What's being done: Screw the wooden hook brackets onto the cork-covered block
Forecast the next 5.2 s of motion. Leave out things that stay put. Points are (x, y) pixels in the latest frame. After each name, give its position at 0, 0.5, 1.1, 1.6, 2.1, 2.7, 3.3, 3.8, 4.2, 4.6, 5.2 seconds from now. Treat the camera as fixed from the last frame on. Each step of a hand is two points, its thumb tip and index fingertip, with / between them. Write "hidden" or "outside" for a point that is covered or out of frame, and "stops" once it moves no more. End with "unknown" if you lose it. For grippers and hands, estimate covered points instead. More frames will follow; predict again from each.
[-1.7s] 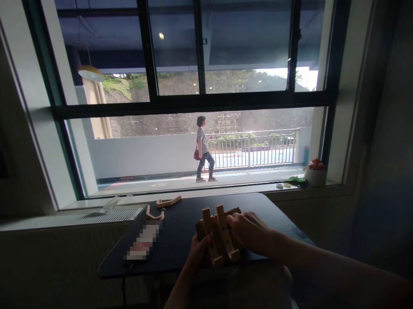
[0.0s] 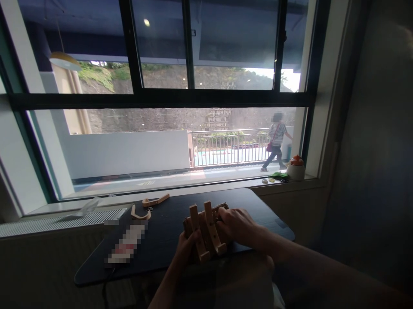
right hand: (219, 222)/(220, 219) (217, 227)/(217, 229) (219, 224)/(218, 227) (220, 228)/(219, 221) (218, 222)/(220, 218) (218, 223)/(218, 225) (217, 221)/(216, 222) (219, 225)/(217, 229) (217, 221)/(219, 219) (219, 225)/(219, 225) (219, 227)/(218, 227)

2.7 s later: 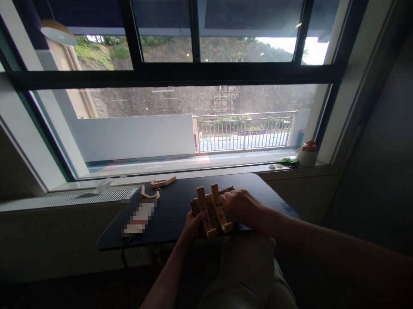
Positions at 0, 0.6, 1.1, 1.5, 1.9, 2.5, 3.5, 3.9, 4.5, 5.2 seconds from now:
right hand: (226, 205)/(226, 206) (225, 203)/(224, 204) (228, 207)/(225, 209) (226, 202)/(228, 201) (227, 206)/(227, 206) (227, 208)/(226, 208) (229, 206)/(228, 203) (229, 209)/(227, 207) (229, 210)/(225, 211) (231, 212)/(229, 211)

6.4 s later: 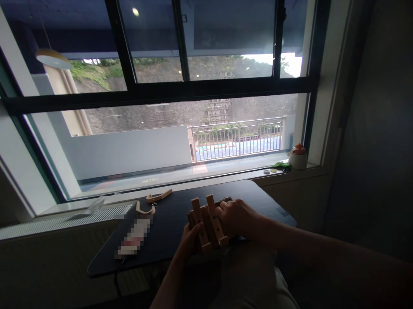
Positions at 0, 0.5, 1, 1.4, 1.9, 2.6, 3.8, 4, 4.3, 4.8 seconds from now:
right hand: (224, 216)/(223, 217) (224, 218)/(223, 212) (219, 214)/(220, 214) (216, 217)/(215, 220) (218, 215)/(217, 215) (215, 217)/(212, 216) (214, 214)/(216, 216) (219, 219)/(217, 221) (220, 212)/(222, 211) (215, 221)/(217, 224)

